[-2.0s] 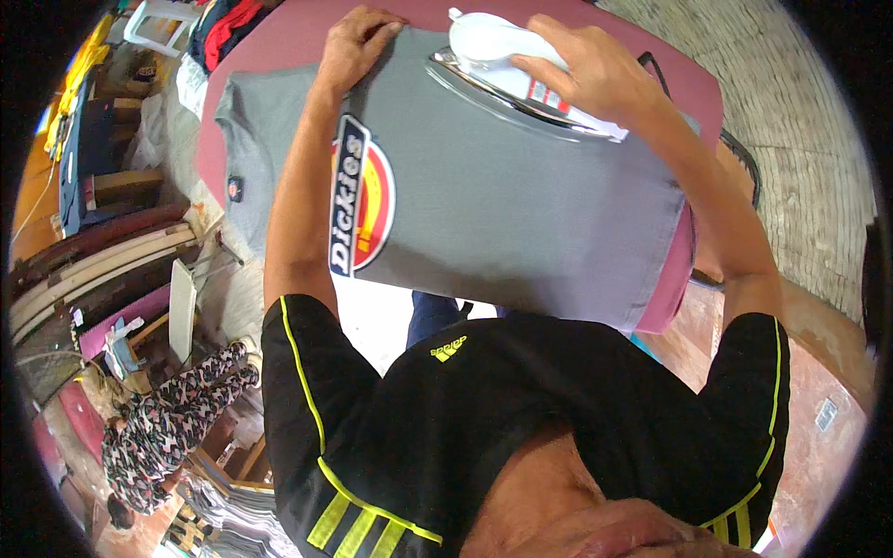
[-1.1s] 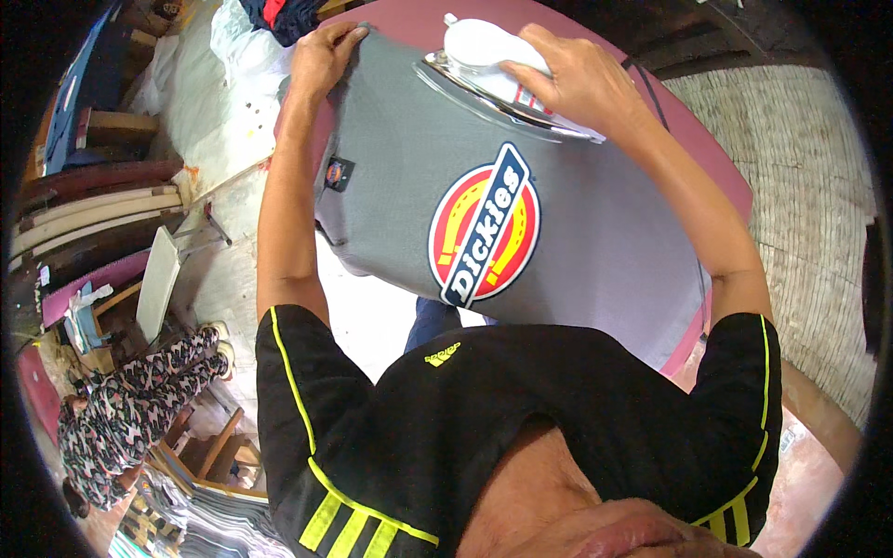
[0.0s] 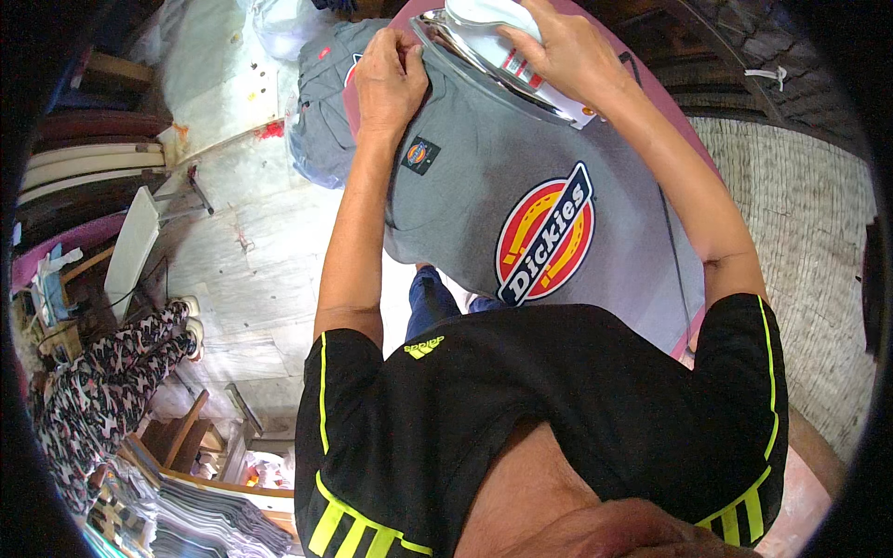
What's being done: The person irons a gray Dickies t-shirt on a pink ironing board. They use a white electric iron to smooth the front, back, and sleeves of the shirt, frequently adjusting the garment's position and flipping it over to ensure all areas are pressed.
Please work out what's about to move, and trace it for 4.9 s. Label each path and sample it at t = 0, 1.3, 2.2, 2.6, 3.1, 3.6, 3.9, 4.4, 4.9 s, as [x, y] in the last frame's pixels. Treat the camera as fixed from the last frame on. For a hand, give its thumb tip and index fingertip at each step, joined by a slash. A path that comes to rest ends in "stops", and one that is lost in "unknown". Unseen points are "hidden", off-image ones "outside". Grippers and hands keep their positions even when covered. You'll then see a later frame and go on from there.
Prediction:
white electric iron: [502, 56] [662, 235] [637, 176] [647, 183] [671, 215] [662, 204] [642, 158] [520, 77] [525, 63]
gray sleeveless Dickies shirt: [551, 216] [561, 227] [561, 227] [561, 227] [561, 227] [561, 227] [561, 227] [562, 218] [567, 225]
left hand: [418, 48]/[405, 45] [635, 345]/[644, 334] [514, 104]/[491, 60] [515, 107]/[493, 63] [511, 110]/[490, 64] [507, 107]/[485, 62] [491, 96]/[465, 57] [409, 59]/[399, 40] [400, 50]/[393, 37]
right hand: [505, 29]/[527, 16] [674, 228]/[677, 208] [653, 174]/[661, 162] [663, 186]/[670, 176] [686, 211]/[692, 211] [676, 201]/[683, 195] [658, 156]/[664, 144] [509, 40]/[529, 25] [512, 24]/[525, 8]

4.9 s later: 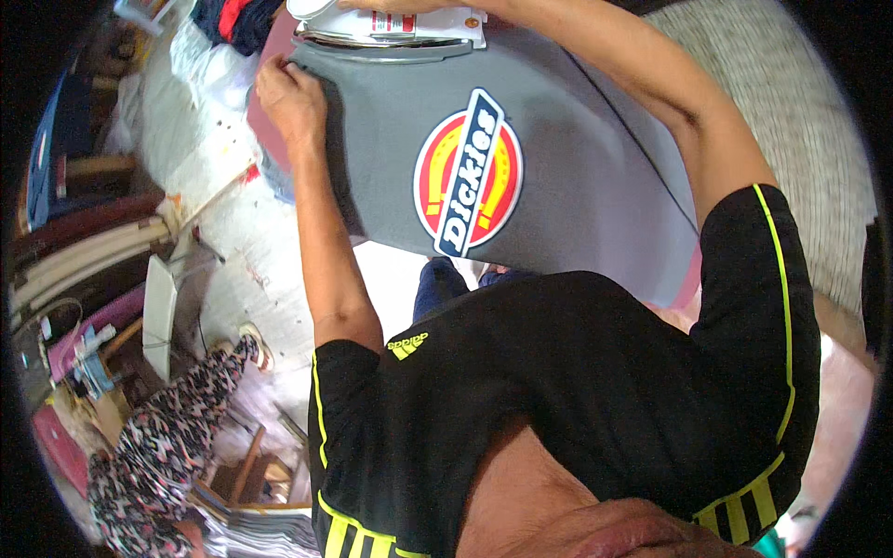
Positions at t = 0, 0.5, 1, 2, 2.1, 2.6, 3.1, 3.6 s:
white electric iron: [388, 25] [662, 90] [646, 150] [705, 191] [710, 182] [693, 245] [632, 224] [721, 272]
gray sleeveless Dickies shirt: [519, 160] [519, 162] [558, 178] stops
left hand: [292, 65]/[284, 58] [651, 196]/[660, 185] [610, 287]/[607, 282] [642, 204]/[652, 153] [637, 198]/[646, 147] [614, 215]/[606, 161] [549, 253]/[521, 211] [621, 217]/[620, 174]
right hand: [352, 2]/outside [665, 38]/[671, 43] [649, 128]/[651, 109] [716, 172]/[719, 177] [748, 150]/[746, 158] [710, 234]/[708, 230] [625, 202]/[633, 188] [741, 259]/[731, 257]

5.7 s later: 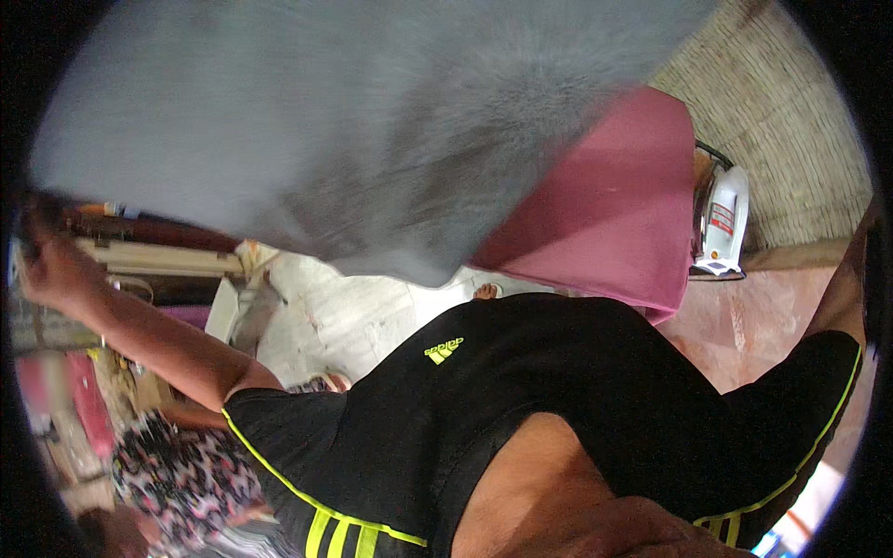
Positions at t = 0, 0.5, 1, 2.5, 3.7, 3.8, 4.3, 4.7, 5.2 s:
gray sleeveless Dickies shirt: [363, 119] [449, 87] [536, 67] [515, 223] [518, 220] stops

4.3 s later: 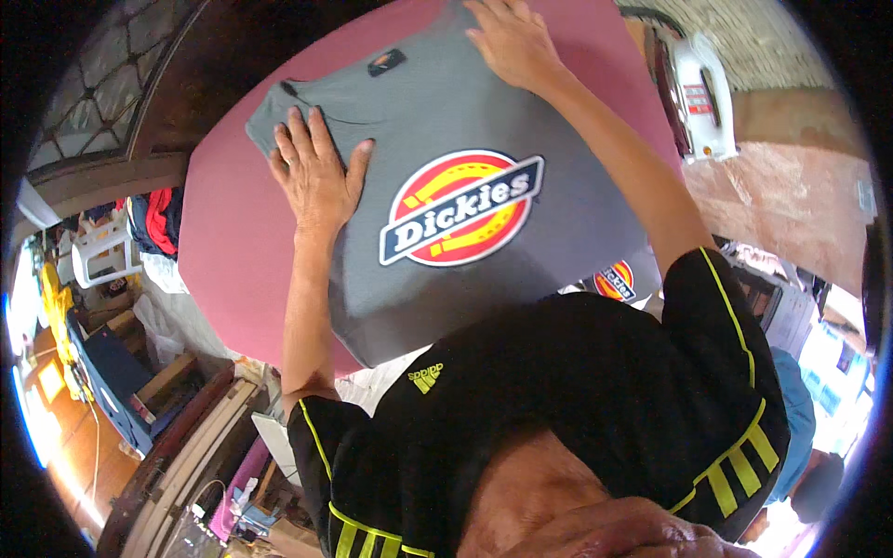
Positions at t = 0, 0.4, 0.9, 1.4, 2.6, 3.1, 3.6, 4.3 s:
white electric iron: [698, 98] [698, 98] [695, 90] [693, 93] [597, 253] [493, 302] [398, 320] [419, 331]
left hand: [362, 139]/[313, 108] [420, 209]/[354, 176] [640, 244]/[634, 196] [487, 245]/[423, 224] [334, 287]/[291, 287] [322, 291]/[309, 296] [316, 288]/[311, 285] [281, 223]/[277, 215]
right hand: [474, 35]/[474, 4] [606, 125]/[612, 95] [697, 105]/[711, 86] [708, 69]/[707, 78] [621, 277]/[626, 240] [510, 342]/[512, 299] [396, 358]/[407, 320] [413, 365]/[435, 340]

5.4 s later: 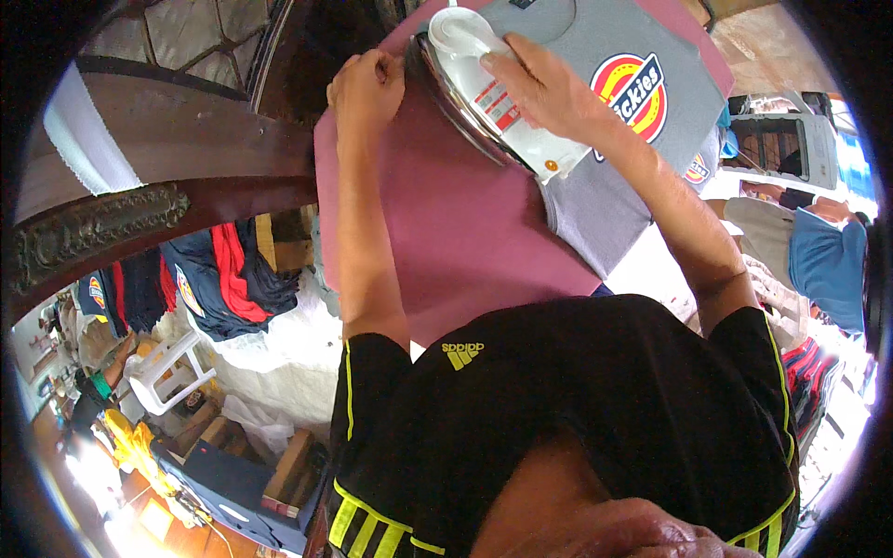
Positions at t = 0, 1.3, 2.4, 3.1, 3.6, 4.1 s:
white electric iron: [491, 98] [580, 219] [714, 77] outside outside outside
gray sleeveless Dickies shirt: [628, 126] [621, 128] [620, 117] [620, 117] [620, 117] [603, 125]
left hand: [398, 59]/[387, 63] [425, 35]/[397, 35] [598, 100]/[558, 53] [602, 116]/[564, 67] [591, 61]/[559, 40] outside
right hand: [486, 59]/[498, 65] [605, 229]/[598, 212] [722, 62]/[715, 55] outside outside outside

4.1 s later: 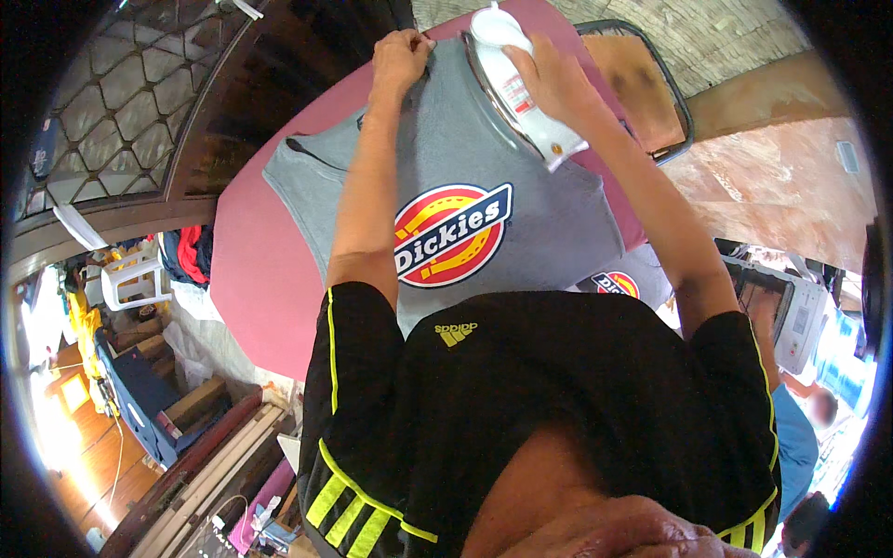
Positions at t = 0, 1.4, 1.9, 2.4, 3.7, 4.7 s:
white electric iron: [518, 91] [447, 132] [399, 161] [358, 164] [334, 149] [324, 179]
left hand: [433, 44]/[423, 42] [328, 162]/[294, 149] [308, 158]/[287, 137] [289, 160]/[284, 136] [284, 156]/[279, 155] [338, 300]/[333, 304]
right hand: [506, 51]/[523, 43] [452, 123]/[451, 98] [395, 154]/[394, 125] [334, 154]/[345, 125] [277, 123]/[306, 103] [311, 180]/[307, 159]

